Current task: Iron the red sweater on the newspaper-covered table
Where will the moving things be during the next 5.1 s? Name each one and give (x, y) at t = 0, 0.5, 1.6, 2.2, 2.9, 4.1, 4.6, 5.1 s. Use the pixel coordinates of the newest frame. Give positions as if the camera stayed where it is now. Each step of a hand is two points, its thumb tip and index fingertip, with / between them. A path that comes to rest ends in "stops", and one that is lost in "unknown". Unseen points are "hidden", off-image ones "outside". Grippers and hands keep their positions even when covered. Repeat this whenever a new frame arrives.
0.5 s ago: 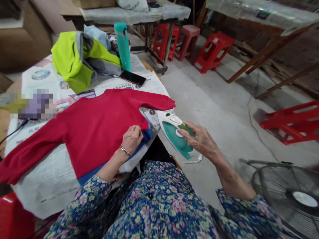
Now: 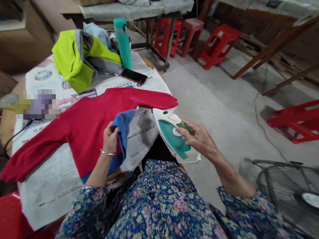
teal and white steam iron: (175, 134) (146, 134) (115, 157) (147, 111) (87, 167) (158, 128) (139, 120) (132, 116)
red sweater with blue hem: (100, 127) (101, 135) (91, 136) (106, 125) (110, 128) (94, 139) stops
left hand: (123, 126)/(121, 127) (145, 155)/(149, 151) (94, 174)/(92, 171) (91, 137)/(89, 124) (81, 157)/(71, 155) (133, 155)/(129, 145) (134, 159)/(133, 151) (138, 161)/(138, 154)
right hand: (175, 127)/(171, 121) (146, 134)/(140, 124) (108, 155)/(104, 146) (141, 101)/(147, 106) (73, 167)/(75, 150) (158, 125)/(155, 116) (133, 115)/(132, 113) (126, 112)/(125, 110)

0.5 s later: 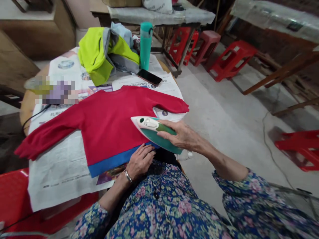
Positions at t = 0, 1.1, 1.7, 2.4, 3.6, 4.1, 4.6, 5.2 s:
teal and white steam iron: (157, 133) (123, 150) (159, 112) (98, 154) (169, 129) (150, 119) (145, 114) (154, 100)
red sweater with blue hem: (117, 126) (113, 124) (121, 117) (125, 120) (115, 128) stops
left hand: (150, 154)/(155, 151) (99, 163)/(98, 160) (100, 128)/(100, 115) (89, 145)/(80, 142) (138, 152)/(136, 141) (138, 156)/(138, 149) (142, 159)/(143, 152) (147, 166)/(146, 154)
right hand: (156, 133)/(152, 123) (117, 147)/(114, 139) (155, 100)/(160, 106) (87, 152)/(90, 137) (170, 126)/(168, 117) (146, 112)/(144, 111) (140, 108)/(139, 106) (150, 92)/(151, 95)

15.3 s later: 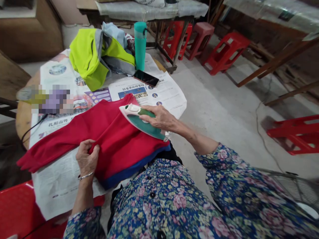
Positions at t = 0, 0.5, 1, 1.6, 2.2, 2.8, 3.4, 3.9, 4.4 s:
teal and white steam iron: (142, 121) (165, 119) (131, 135) (135, 152) (129, 160) (122, 169) (118, 155) (139, 131) hidden
red sweater with blue hem: (116, 138) (119, 136) (114, 140) (109, 134) (116, 130) (118, 133) (116, 129) (119, 141) (119, 138)
left hand: (97, 145)/(93, 143) (96, 144)/(93, 142) (84, 144)/(85, 146) (89, 140)/(88, 139) (134, 107)/(131, 109) (121, 114)/(125, 110) (91, 134)/(89, 135) (102, 138)/(95, 140) (101, 139)/(95, 142)
right hand: (141, 117)/(135, 112) (161, 110)/(162, 114) (122, 131)/(118, 124) (125, 154)/(120, 143) unknown

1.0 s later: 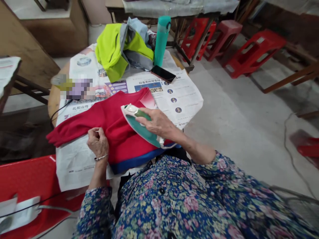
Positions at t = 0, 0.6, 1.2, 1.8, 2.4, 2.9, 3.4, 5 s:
teal and white steam iron: (143, 125) (145, 142) (139, 148) (132, 155) (129, 142) (151, 121) hidden (165, 107)
red sweater with blue hem: (125, 130) (121, 124) (128, 120) (130, 124) (128, 119) (129, 131) (130, 129) (129, 129)
left hand: (99, 129)/(99, 130) (103, 126)/(102, 125) (147, 100)/(145, 102) (135, 106)/(138, 102) (105, 121)/(104, 122) (114, 127)/(108, 127) (113, 127)/(108, 129) (111, 127)/(104, 130)
right hand: (136, 119)/(132, 113) (136, 141)/(132, 132) unknown

